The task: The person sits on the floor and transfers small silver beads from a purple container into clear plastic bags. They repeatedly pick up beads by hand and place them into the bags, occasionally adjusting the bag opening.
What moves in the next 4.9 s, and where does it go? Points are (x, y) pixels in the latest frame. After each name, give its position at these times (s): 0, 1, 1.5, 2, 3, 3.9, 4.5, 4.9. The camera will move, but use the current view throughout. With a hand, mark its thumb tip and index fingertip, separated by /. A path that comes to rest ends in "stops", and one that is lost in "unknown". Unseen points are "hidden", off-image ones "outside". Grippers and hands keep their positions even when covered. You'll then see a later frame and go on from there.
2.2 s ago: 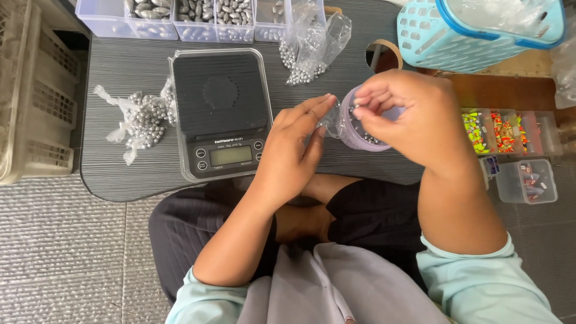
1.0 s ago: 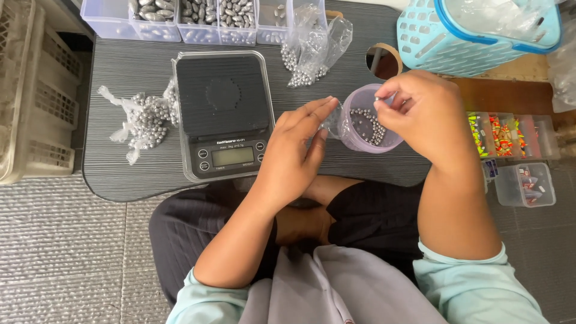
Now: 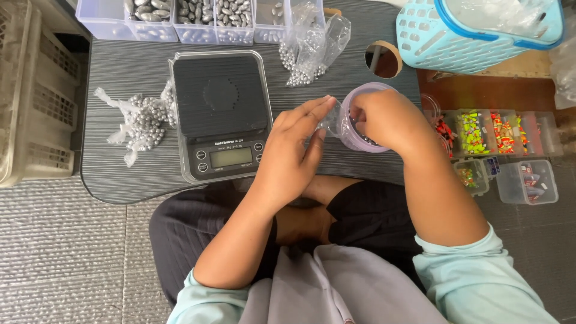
small clear plastic bag: (331, 121) (330, 116) (325, 118) (323, 104) (325, 108) (327, 109) (320, 113) (328, 126)
left hand: (319, 132)/(334, 100) (315, 132)/(304, 88) (320, 137)/(304, 99) (326, 124)/(307, 98) (324, 127)/(311, 101) (325, 128)/(313, 104) (326, 124)/(312, 100) (334, 125)/(326, 101)
right hand: (360, 124)/(357, 118) (353, 125)/(346, 115) (350, 127)/(348, 120) (350, 93)/(348, 85) (356, 119)/(359, 113) (369, 130)/(366, 125) (349, 139)/(346, 132) (356, 130)/(352, 129)

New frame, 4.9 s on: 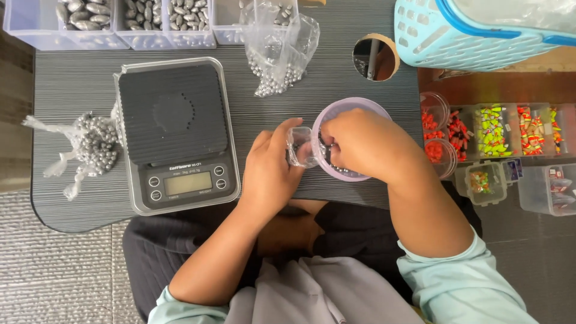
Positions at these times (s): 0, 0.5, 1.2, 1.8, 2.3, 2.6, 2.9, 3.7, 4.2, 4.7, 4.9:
left hand: (307, 146)/(297, 119) (308, 153)/(303, 128) (310, 152)/(300, 129) (309, 151)/(301, 128) (311, 151)/(300, 125) (309, 151)/(300, 124) (311, 149)/(299, 124) (311, 149)/(299, 122) (310, 150)/(300, 123) (309, 152)/(299, 126) (308, 158)/(301, 125)
right hand: (336, 149)/(333, 147) (323, 140)/(326, 140) (331, 167)/(333, 163) (330, 128)/(333, 130) (320, 144)/(331, 133) (341, 133)/(342, 134) (337, 142)/(333, 135) (329, 126)/(330, 113) (338, 156)/(336, 151) (340, 151)/(336, 144) (353, 130)/(349, 134)

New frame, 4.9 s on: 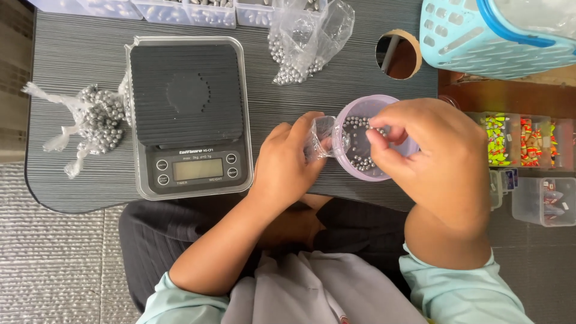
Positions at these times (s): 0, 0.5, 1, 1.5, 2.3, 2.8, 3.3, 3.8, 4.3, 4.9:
small silver bead: hidden hidden hidden hidden hidden hidden (372, 130) (356, 127) hidden hidden
right hand: (380, 124)/(379, 127) (357, 141)/(348, 126) (354, 138)/(358, 140) (360, 123)/(359, 128) (347, 159)/(354, 153) (350, 158)/(358, 155) (368, 118)/(376, 124) (354, 123)/(355, 117) (354, 149)/(353, 138) (357, 143)/(356, 140)

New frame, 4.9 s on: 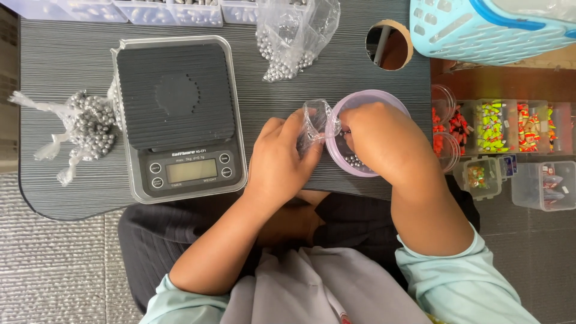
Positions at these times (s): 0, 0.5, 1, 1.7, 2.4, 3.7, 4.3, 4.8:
left hand: (320, 143)/(304, 114) (320, 144)/(308, 108) (318, 146)/(308, 110) (319, 144)/(306, 113) (320, 143)/(306, 114) (323, 142)/(310, 112) (322, 141)/(302, 138) (326, 145)/(305, 138)
right hand: (351, 137)/(351, 134) (368, 122)/(366, 120) (360, 113)/(365, 111) (347, 143)/(344, 127) (353, 135)/(350, 130) (354, 118)/(345, 111) (359, 114)/(363, 84) (349, 139)/(345, 127)

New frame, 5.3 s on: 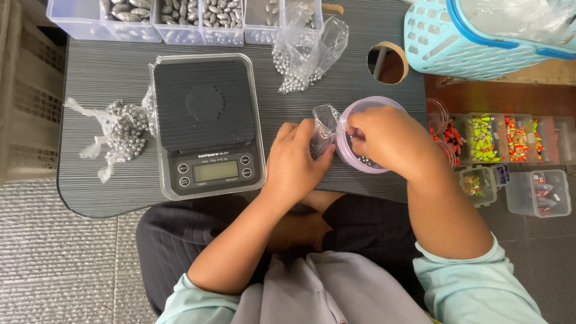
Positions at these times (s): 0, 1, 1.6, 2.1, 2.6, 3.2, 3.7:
left hand: (331, 148)/(316, 134) (335, 150)/(321, 130) (334, 151)/(322, 128) stops
right hand: (355, 139)/(356, 136) (369, 142)/(370, 131) (356, 152)/(359, 143) (370, 127)/(364, 117) (368, 159)/(366, 151) (362, 156)/(365, 154) (367, 119)/(364, 110)

